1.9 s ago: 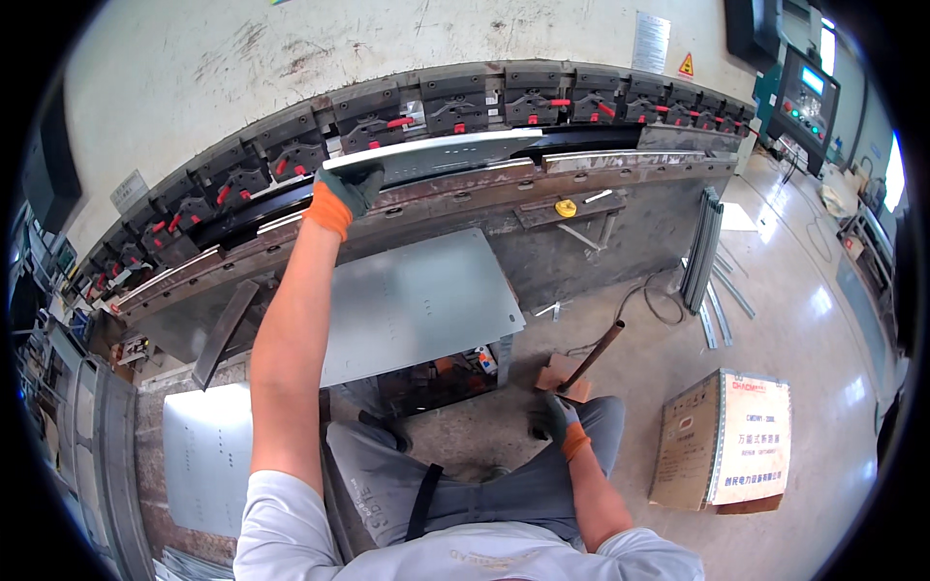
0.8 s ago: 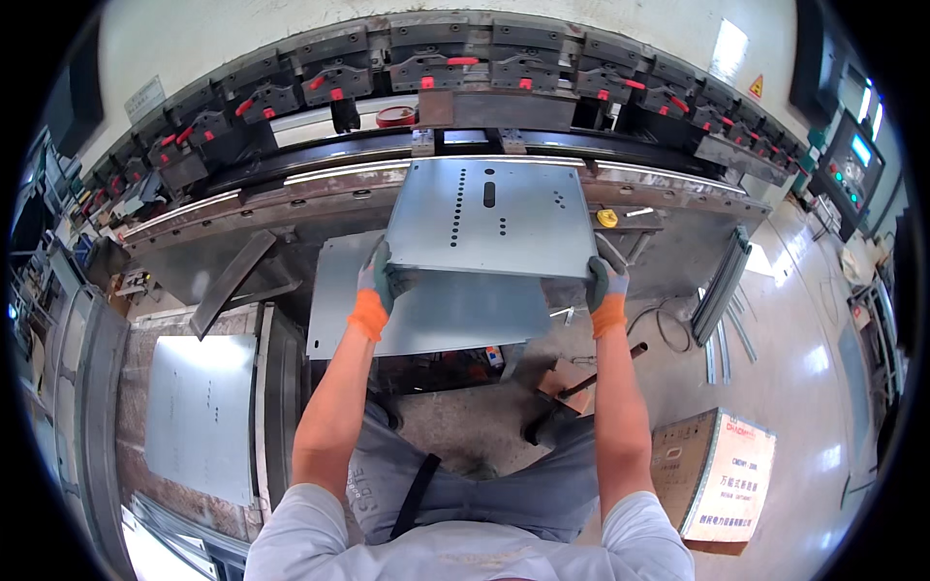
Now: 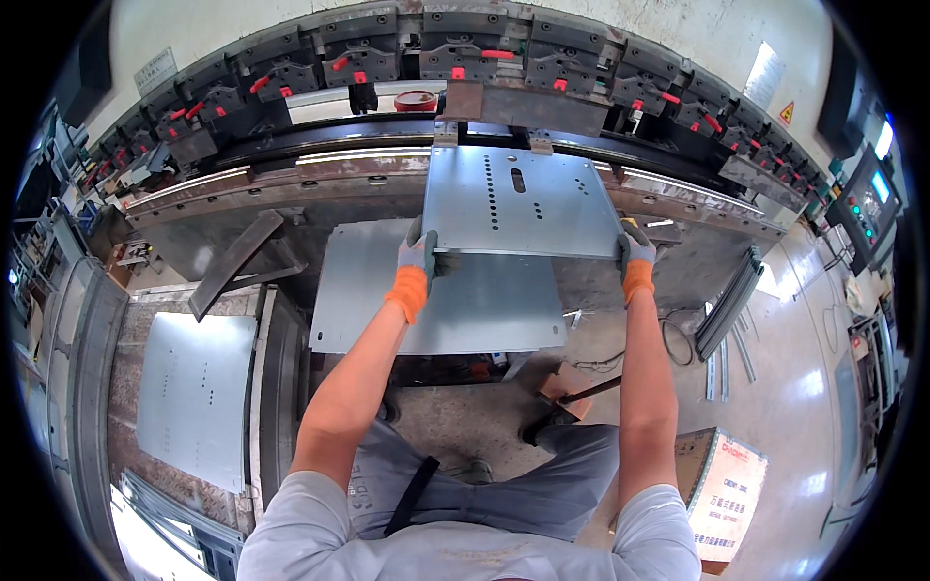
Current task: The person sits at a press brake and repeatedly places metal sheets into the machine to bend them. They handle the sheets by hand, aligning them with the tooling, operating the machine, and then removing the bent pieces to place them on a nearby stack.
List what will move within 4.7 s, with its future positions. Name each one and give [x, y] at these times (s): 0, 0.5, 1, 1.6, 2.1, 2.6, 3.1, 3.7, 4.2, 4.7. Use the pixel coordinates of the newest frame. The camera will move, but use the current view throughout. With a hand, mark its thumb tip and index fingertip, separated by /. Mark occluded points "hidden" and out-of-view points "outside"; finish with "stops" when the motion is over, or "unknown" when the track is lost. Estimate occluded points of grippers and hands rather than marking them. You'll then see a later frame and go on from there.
perforated metal sheet with bent edges: [520, 202] [529, 193] [534, 188] [552, 158] [550, 113] [563, 107] [557, 108] [550, 137] [113, 381] hidden
left hand: [438, 232]/[439, 218] [442, 229]/[444, 211] [442, 215]/[446, 203] [452, 148]/[436, 145] [457, 81]/[422, 59] [534, 96]/[533, 94] [534, 99]/[535, 94] [513, 131]/[516, 116] [76, 426]/[69, 425] unknown
right hand: [627, 232]/[630, 221] [633, 230]/[633, 219] [638, 220]/[638, 210] [687, 217]/[671, 217] [604, 405]/[593, 402] [573, 411]/[566, 416] [547, 431]/[546, 412] [559, 415]/[558, 413] [550, 401]/[547, 399] [541, 413]/[536, 405]

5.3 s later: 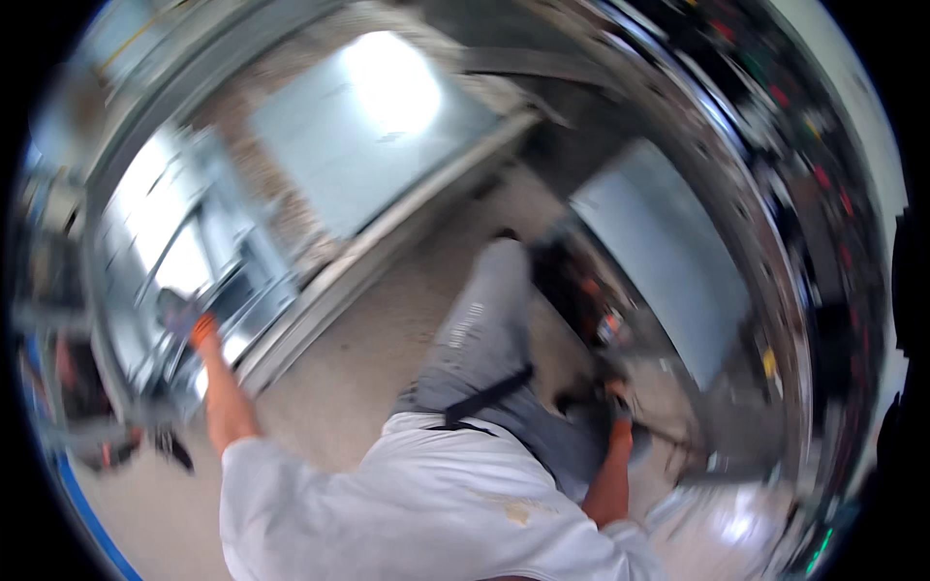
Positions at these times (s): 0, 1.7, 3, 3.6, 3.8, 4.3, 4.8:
perforated metal sheet: [666, 257] [741, 278] [750, 276] [750, 277] [756, 278] [814, 241] [818, 241]
left hand: [182, 290]/[169, 290] [711, 260]/[707, 265] [727, 255]/[724, 260] [727, 255]/[722, 260] [740, 250]/[732, 258] [816, 162]/[813, 216] [829, 181]/[830, 201]
right hand: [605, 397]/[603, 389] [753, 377]/[754, 367] [767, 374]/[766, 368] [765, 375]/[765, 369] [787, 385]/[782, 370] [673, 438]/[666, 413] [625, 423]/[623, 413]

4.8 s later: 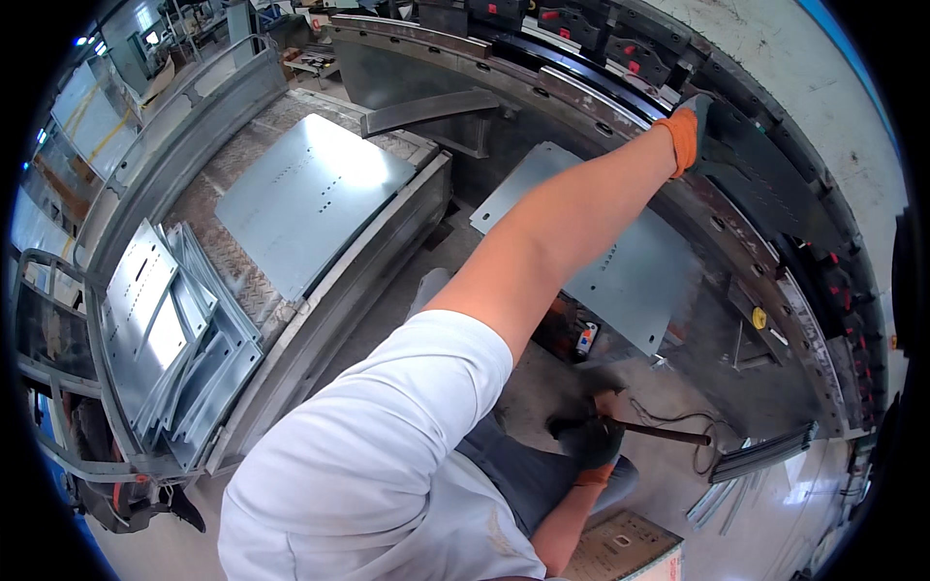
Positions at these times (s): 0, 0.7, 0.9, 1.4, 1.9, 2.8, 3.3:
perforated metal sheet: [756, 174] [770, 187] [763, 187] [745, 264] [746, 316] [714, 236] [715, 237]
left hand: [721, 98]/[736, 120] [721, 108]/[737, 136] [704, 107]/[721, 133] [699, 231]/[710, 242] [692, 229]/[702, 247] [649, 207]/[654, 212] [651, 206]/[658, 214]
right hand: [598, 427]/[595, 418] [609, 431]/[600, 425] [593, 422]/[588, 425] [622, 416]/[634, 404] [727, 395]/[735, 388] [752, 329]/[754, 318] [754, 331]/[756, 321]

